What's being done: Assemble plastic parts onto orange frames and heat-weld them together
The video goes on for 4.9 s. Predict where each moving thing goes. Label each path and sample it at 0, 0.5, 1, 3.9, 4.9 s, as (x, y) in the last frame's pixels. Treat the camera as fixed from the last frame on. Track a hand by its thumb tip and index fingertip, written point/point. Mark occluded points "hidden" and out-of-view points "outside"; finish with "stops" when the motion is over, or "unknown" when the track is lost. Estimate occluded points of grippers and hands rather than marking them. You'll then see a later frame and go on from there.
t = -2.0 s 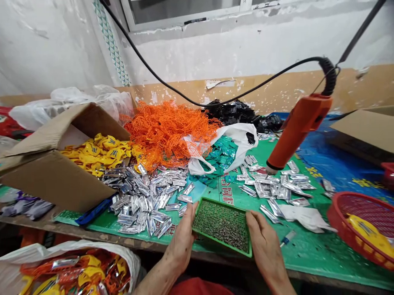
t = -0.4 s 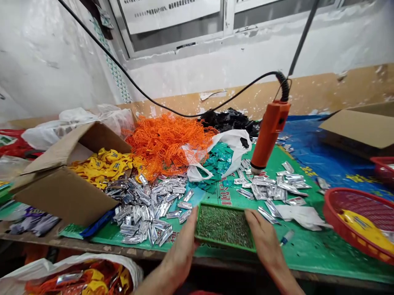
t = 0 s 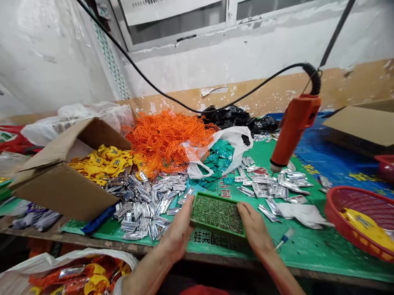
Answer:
green screw tray: (218, 216) (220, 238) (214, 226) (215, 209) (215, 209)
orange plastic lattice frame: hidden hidden hidden (169, 179) (196, 220)
left hand: (189, 203)/(201, 199) (188, 203)/(198, 198) (184, 200)/(199, 196) (170, 178)/(171, 173) (191, 215)/(191, 208)
right hand: (241, 214)/(234, 216) (242, 215)/(235, 215) (237, 214)/(229, 216) (245, 189)/(245, 188) (221, 186)/(222, 181)

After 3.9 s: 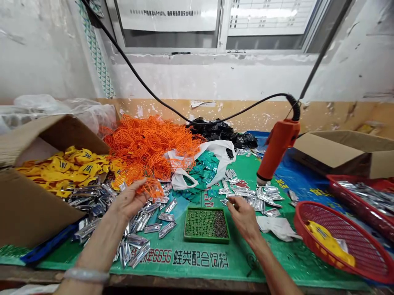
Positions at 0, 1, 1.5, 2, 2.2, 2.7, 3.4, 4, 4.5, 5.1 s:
orange electric screwdriver: (277, 150) (277, 150) (277, 150) (277, 150) (277, 150) (277, 150) (277, 150) (277, 150) (262, 160) (242, 173)
orange plastic lattice frame: (150, 188) (177, 235) (180, 237) (175, 236) (173, 235) (170, 239) (169, 246) (171, 248) (178, 255) (180, 259)
teal plastic part: hidden hidden hidden (197, 212) (182, 230) (179, 235) (179, 240) (176, 246) (181, 252) (182, 254)
left hand: (151, 186)/(152, 181) (171, 229)/(172, 220) (176, 227)/(176, 223) (172, 228)/(172, 222) (174, 226)/(173, 219) (174, 227)/(179, 219) (175, 231)/(180, 226) (182, 250)/(182, 235) (184, 253)/(183, 240) (186, 254)/(186, 243)
right hand: (226, 199)/(226, 198) (204, 195)/(205, 190) (206, 194)/(208, 190) (198, 216)/(196, 200) (187, 237)/(179, 216) (184, 240)/(174, 223) (184, 246)/(177, 226) (186, 258)/(178, 231) unknown

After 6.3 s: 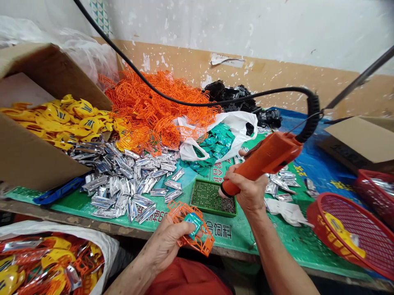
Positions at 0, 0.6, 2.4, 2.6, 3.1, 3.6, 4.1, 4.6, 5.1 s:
orange electric screwdriver: (262, 162) (262, 163) (254, 209) (268, 214) (290, 169) (271, 168) (268, 170) (310, 173) (292, 190)
left hand: (198, 225)/(195, 215) (199, 225)/(197, 212) (202, 231)/(199, 223) (202, 233)/(199, 226) (195, 227)/(196, 207) (196, 223)/(195, 211) (195, 223)/(194, 210) stops
right hand: (229, 172)/(233, 172) (227, 172)/(233, 169) (209, 211)/(227, 172) (207, 216)/(223, 178) (236, 177)/(247, 165) (234, 177)/(237, 177) (230, 177)/(234, 179) (251, 182)/(265, 157) (233, 198)/(251, 162)

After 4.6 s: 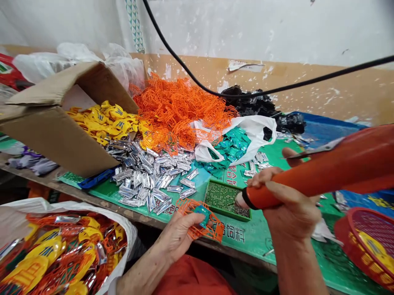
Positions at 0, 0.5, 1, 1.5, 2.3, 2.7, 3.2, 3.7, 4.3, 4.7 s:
orange electric screwdriver: (326, 170) (307, 181) (306, 183) (307, 182) (311, 190) (337, 190) (296, 175) (289, 174) (318, 172) (305, 200)
right hand: (267, 182)/(282, 158) (248, 193)/(268, 161) (243, 195)/(261, 162) (243, 195)/(261, 161) (237, 201)/(254, 167) (254, 196)/(272, 165) (248, 181)/(253, 181) (245, 180)/(250, 183) (257, 181)/(267, 172) (253, 207)/(271, 167)

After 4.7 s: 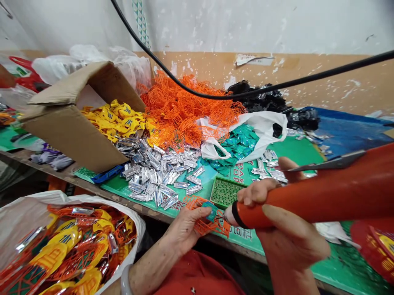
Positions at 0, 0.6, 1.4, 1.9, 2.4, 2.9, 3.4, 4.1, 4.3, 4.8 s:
orange electric screwdriver: hidden hidden hidden hidden (312, 140) (326, 145) stops
orange plastic lattice frame: (208, 218) (207, 217) (205, 218) (207, 221) (185, 221) (172, 214) (171, 204) (182, 199) (183, 196) (192, 188)
teal plastic part: (209, 211) (210, 212) (209, 212) (210, 214) (186, 214) (172, 209) (171, 198) hidden hidden hidden
silver plastic part: hidden hidden hidden hidden hidden (190, 190) (182, 197) (191, 200) (190, 202) (193, 203)
left hand: (213, 210)/(210, 204) (214, 210)/(212, 203) (214, 212)/(211, 206) (211, 210)/(211, 203) (183, 215)/(187, 206) (169, 208)/(175, 199) (166, 197)/(172, 191) (185, 204)/(186, 188) (181, 197)/(187, 188) (187, 202)/(197, 199)
right hand: (264, 203)/(284, 163) (246, 200)/(265, 165) (236, 211)/(255, 177) (261, 206)/(272, 166) (253, 170)/(315, 150) (195, 191)/(192, 197) (181, 199)/(183, 202) (186, 201)/(187, 186) (188, 200)/(190, 190) (198, 201)/(197, 198)

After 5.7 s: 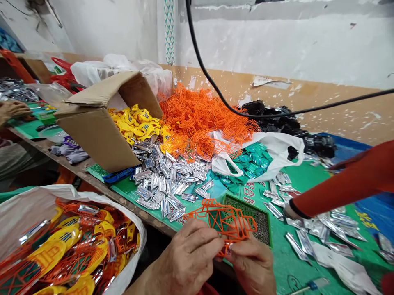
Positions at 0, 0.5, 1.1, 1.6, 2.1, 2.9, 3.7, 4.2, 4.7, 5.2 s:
orange plastic lattice frame: (222, 222) (221, 219) (222, 218) (227, 221) (224, 219) (225, 222) (222, 230) (222, 231) (225, 230) (226, 231)
silver plastic part: (226, 248) (225, 244) (220, 240) (217, 238) (220, 240) (226, 244) (221, 252) (223, 254) stops
left hand: (208, 252)/(232, 246) (211, 248)/(231, 245) (215, 245)/(226, 244) (203, 233)/(209, 233) (208, 234)/(217, 233) (215, 239)/(220, 242) (215, 249)/(219, 257) (215, 251)/(224, 260) (219, 253)/(223, 260) (223, 260)/(230, 266)
right hand: (226, 258)/(234, 259) (227, 253)/(233, 250) (227, 238)/(233, 215) (234, 244)/(229, 238) (230, 242)/(227, 238) (225, 242)/(227, 240) (218, 250)/(223, 253) (219, 251)/(225, 255) (222, 250)/(227, 253) (224, 250)/(228, 256)

